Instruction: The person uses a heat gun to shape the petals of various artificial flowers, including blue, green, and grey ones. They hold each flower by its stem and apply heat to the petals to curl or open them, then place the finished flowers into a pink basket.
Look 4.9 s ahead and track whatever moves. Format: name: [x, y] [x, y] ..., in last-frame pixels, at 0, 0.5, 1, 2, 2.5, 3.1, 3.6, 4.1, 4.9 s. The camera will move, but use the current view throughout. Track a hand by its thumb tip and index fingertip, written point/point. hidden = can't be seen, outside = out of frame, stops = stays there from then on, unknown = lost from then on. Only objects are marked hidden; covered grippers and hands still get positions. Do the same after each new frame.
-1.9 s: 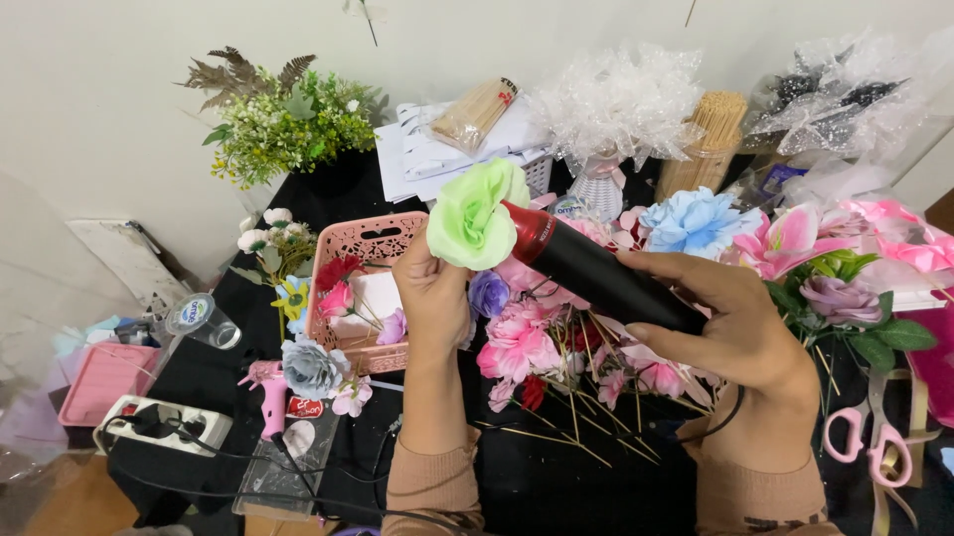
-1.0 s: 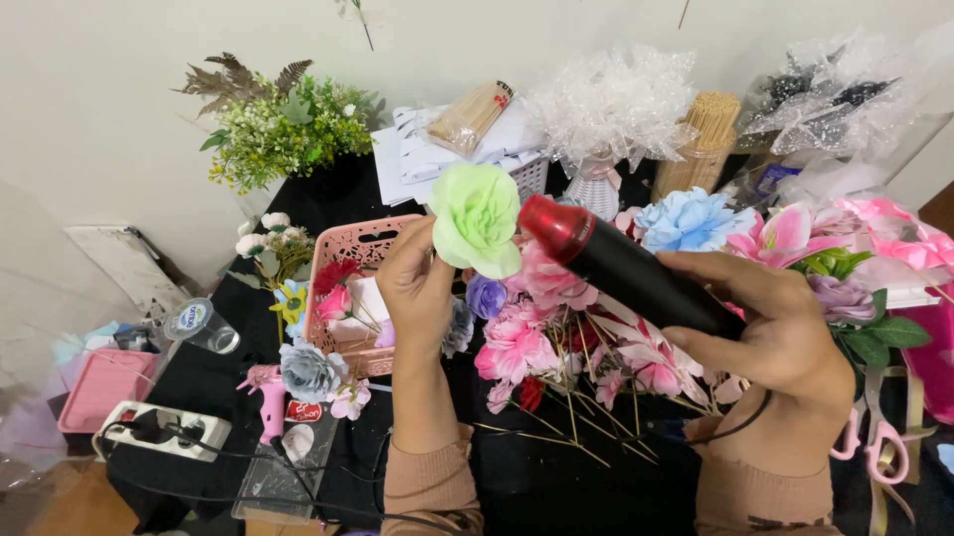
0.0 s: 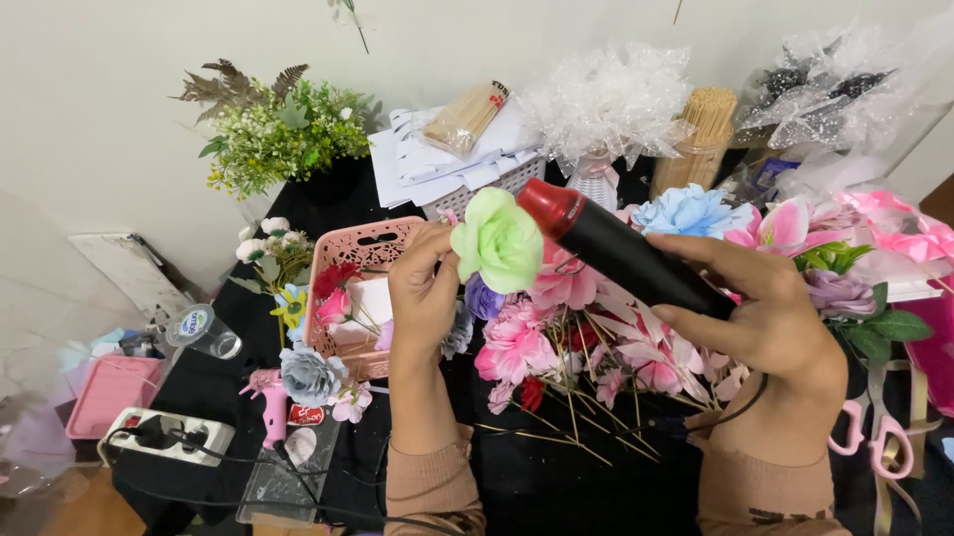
light green artificial rose: [498, 240] [481, 237] [472, 236] [477, 232] [505, 268] [488, 243] [491, 239] [501, 244] [500, 255]
black heat gun with red nozzle: [623, 253] [610, 278] [608, 291] [619, 296] [612, 287] [624, 294] [625, 290] [631, 284] [639, 281]
left hand: [463, 246]/[476, 234] [458, 242]/[469, 227] [453, 242]/[455, 218] [450, 244]/[456, 222] [484, 257]/[505, 249] [456, 248]/[478, 238] [460, 245]/[480, 236] [473, 255]/[493, 241] [475, 261]/[493, 251]
right hand: [664, 309]/[655, 243] [661, 330]/[645, 263] [657, 336]/[631, 271] [675, 346]/[654, 279] [665, 336]/[644, 268] [676, 342]/[654, 272] [680, 341]/[658, 271] [682, 337]/[662, 269] [689, 338]/[670, 263]

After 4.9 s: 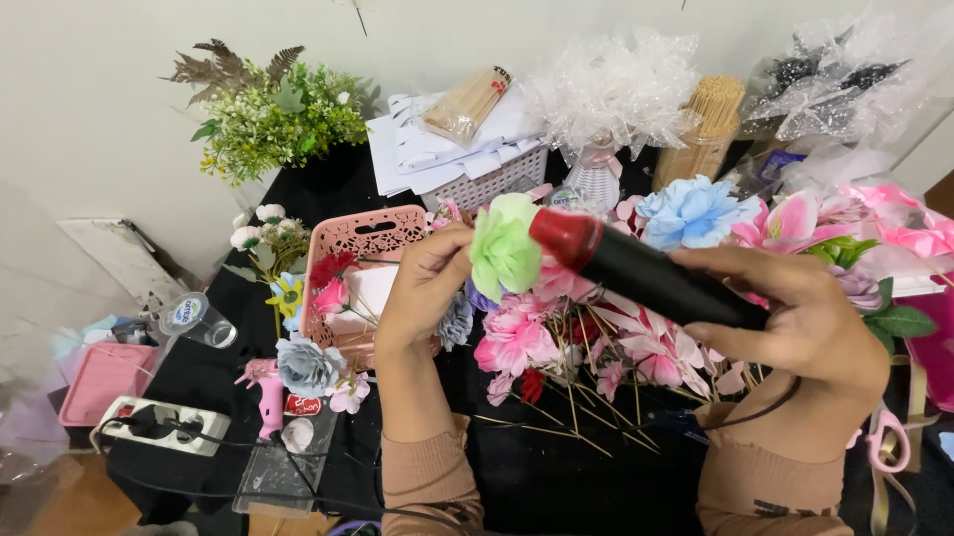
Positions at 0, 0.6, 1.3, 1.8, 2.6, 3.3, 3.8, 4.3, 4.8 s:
light green artificial rose: [504, 246] [511, 247] [461, 189] [473, 201] [479, 205] [482, 211] [473, 210] [464, 205] [450, 201]
black heat gun with red nozzle: [645, 274] [613, 265] [605, 286] [600, 279] [623, 258] [642, 258] [609, 266] [622, 267] [634, 268]
left hand: [478, 251]/[496, 241] [490, 249]/[504, 237] [460, 218]/[441, 192] [471, 226]/[456, 208] [472, 225]/[457, 196] [467, 227]/[459, 204] [465, 229]/[453, 207] [458, 224]/[441, 203] [447, 226]/[431, 202]
right hand: [695, 332]/[678, 256] [663, 320]/[649, 248] [656, 335]/[635, 266] [647, 330]/[629, 261] [665, 315]/[659, 246] [682, 316]/[681, 243] [657, 321]/[644, 252] [669, 324]/[660, 253] [679, 324]/[669, 254]

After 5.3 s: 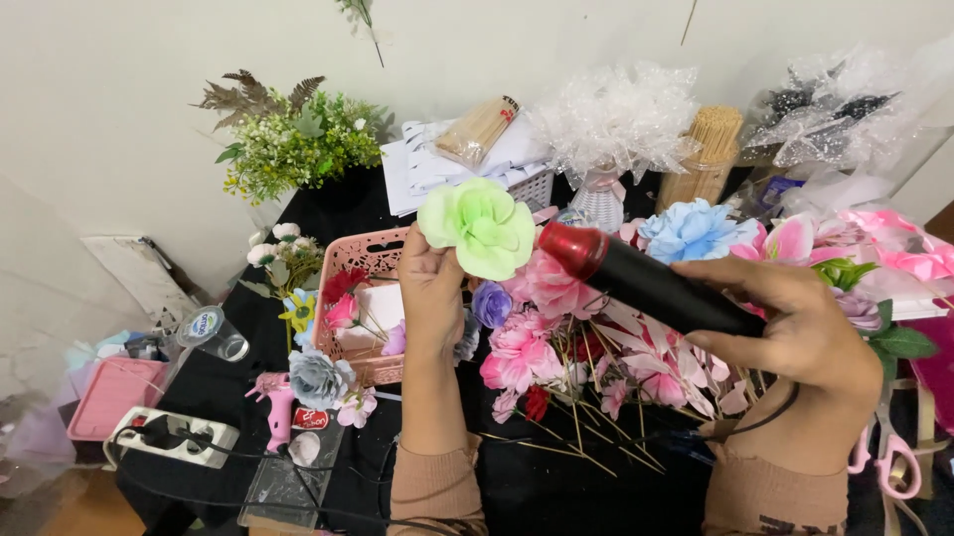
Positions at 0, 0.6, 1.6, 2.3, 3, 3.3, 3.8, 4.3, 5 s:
light green artificial rose: [479, 228] [507, 250] [523, 281] [498, 293] [465, 217] [467, 214] [474, 217] [485, 219] [492, 215]
black heat gun with red nozzle: [648, 284] [643, 279] [642, 269] [622, 291] [642, 277] [636, 276] [636, 280] [623, 280] [614, 283]
left hand: [470, 243]/[453, 208] [498, 261]/[498, 225] [502, 288]/[508, 264] [484, 271]/[494, 247] [467, 239]/[461, 220] [464, 242]/[462, 216] [469, 245]/[466, 218] [493, 251]/[478, 223] [498, 248]/[473, 215]
right hand: [692, 339]/[680, 269] [685, 335]/[674, 262] [681, 324]/[680, 257] [672, 342]/[656, 276] [683, 328]/[679, 261] [679, 329]/[673, 262] [680, 332]/[674, 264] [662, 328]/[653, 266] [660, 333]/[647, 267]

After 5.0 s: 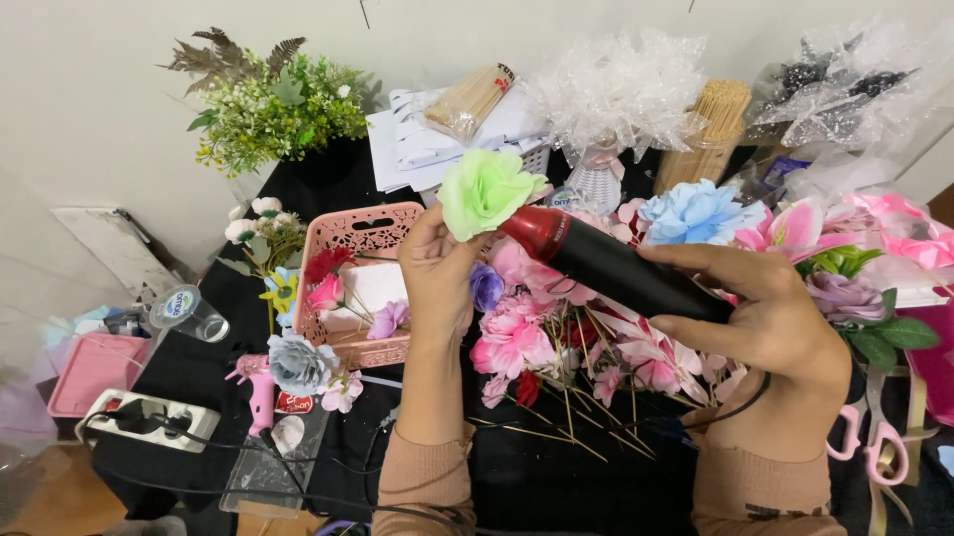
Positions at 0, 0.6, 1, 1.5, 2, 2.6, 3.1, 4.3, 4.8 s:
light green artificial rose: [486, 192] [488, 199] [486, 201] [485, 194] [457, 259] [533, 433] [426, 437] [426, 441] [418, 446]
black heat gun with red nozzle: [614, 268] [615, 270] [629, 255] [625, 255] [607, 316] [677, 449] [628, 464] [554, 480] [531, 468]
left hand: [492, 228]/[465, 191] [487, 227]/[467, 197] [482, 228]/[465, 196] [490, 229]/[478, 200] [452, 287]/[442, 262] [510, 443]/[522, 434] [436, 454]/[430, 435] [442, 473]/[417, 438] [431, 477]/[411, 445]
right hand: [660, 321]/[651, 252] [661, 320]/[654, 252] [666, 312]/[666, 241] [669, 313]/[663, 243] [672, 368]/[645, 300] [720, 518]/[693, 447] [663, 530]/[642, 468] outside/[559, 479] [550, 522]/[533, 468]

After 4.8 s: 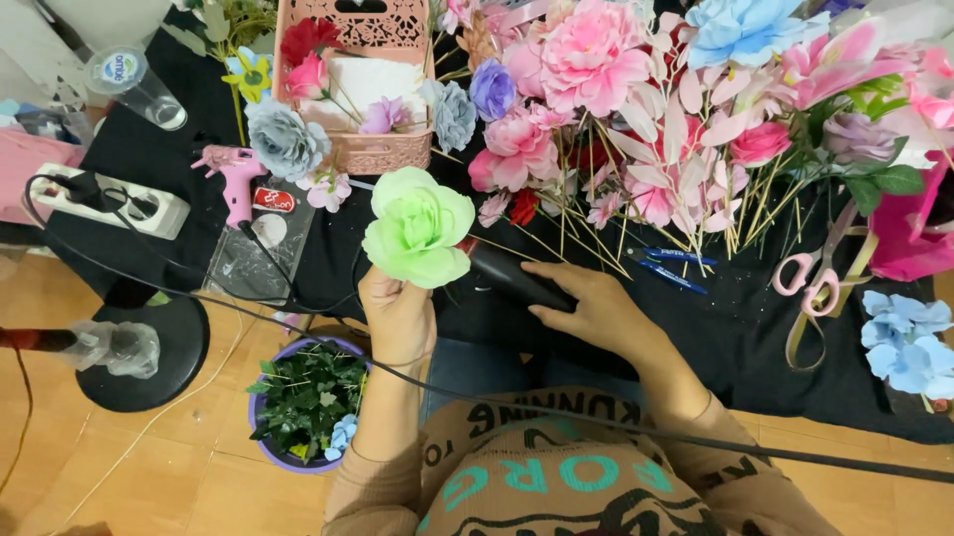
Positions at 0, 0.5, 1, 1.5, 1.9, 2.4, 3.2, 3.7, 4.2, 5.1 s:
light green artificial rose: [419, 228] [492, 237] [542, 256] [695, 87] outside [681, 12] stops
black heat gun with red nozzle: [516, 275] [547, 276] [529, 265] [529, 265] [529, 265] [529, 265] [529, 265] [529, 265] [522, 262] [591, 256]
large grey-blue artificial rose: [286, 138] [286, 138] [286, 138] [286, 138] [286, 138] [286, 138] [286, 138] [264, 124] [349, 114] [493, 196]
left hand: [431, 256]/[413, 225] [507, 253]/[500, 238] [577, 282]/[572, 258] [545, 249]/[545, 219] [499, 230]/[499, 209] [464, 218]/[469, 206] [389, 161]/[331, 121] [365, 149]/[302, 122] [370, 148]/[377, 184] [497, 223]/[480, 198]
right hand: [535, 310]/[525, 264] [535, 312]/[530, 277] [576, 318]/[560, 301] [683, 217]/[683, 199] [682, 141]/[686, 105] [717, 136]/[726, 109] [599, 236]/[591, 224] [582, 259]/[573, 244] [542, 306]/[539, 253] [600, 316]/[615, 250]

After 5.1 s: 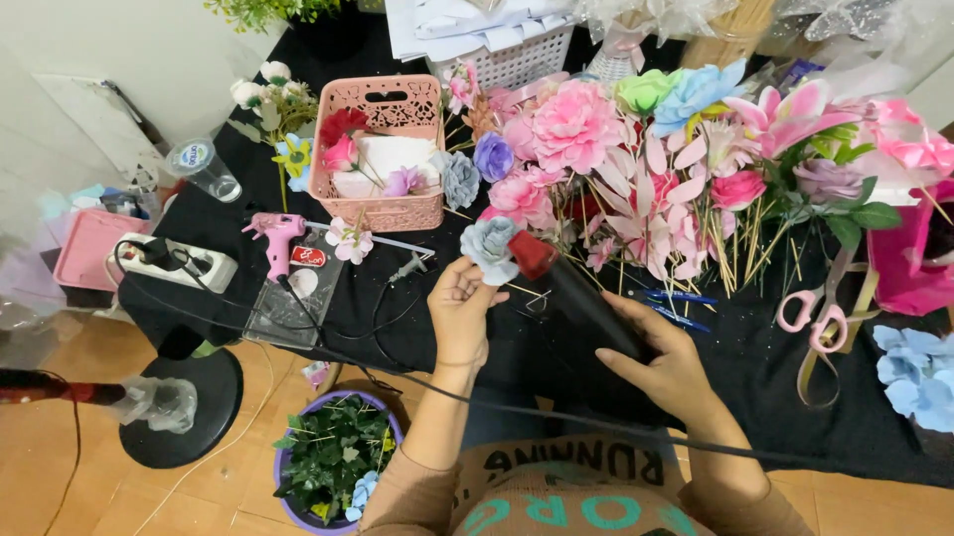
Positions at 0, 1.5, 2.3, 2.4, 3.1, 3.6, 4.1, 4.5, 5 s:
black heat gun with red nozzle: [581, 299] [586, 317] [580, 312] [592, 300] [605, 335] [610, 330] [597, 346] [602, 338] [617, 328]
large grey-blue artificial rose: [490, 249] [492, 264] [481, 261] [481, 259] [477, 280] [486, 282] [488, 284] stops
left hand: [498, 273]/[482, 251] [488, 286]/[479, 266] [480, 286]/[470, 267] [474, 286]/[461, 267] [477, 294]/[461, 275] [475, 294]/[464, 280] [476, 298]/[471, 280] [468, 298]/[471, 278] [474, 303]/[476, 281]
right hand: [595, 355]/[604, 293] [605, 366]/[609, 311] [605, 360]/[606, 306] [616, 355]/[620, 298] [632, 379]/[628, 321] [635, 377]/[635, 320] [626, 385]/[623, 333] [633, 377]/[631, 328] [648, 369]/[645, 317]

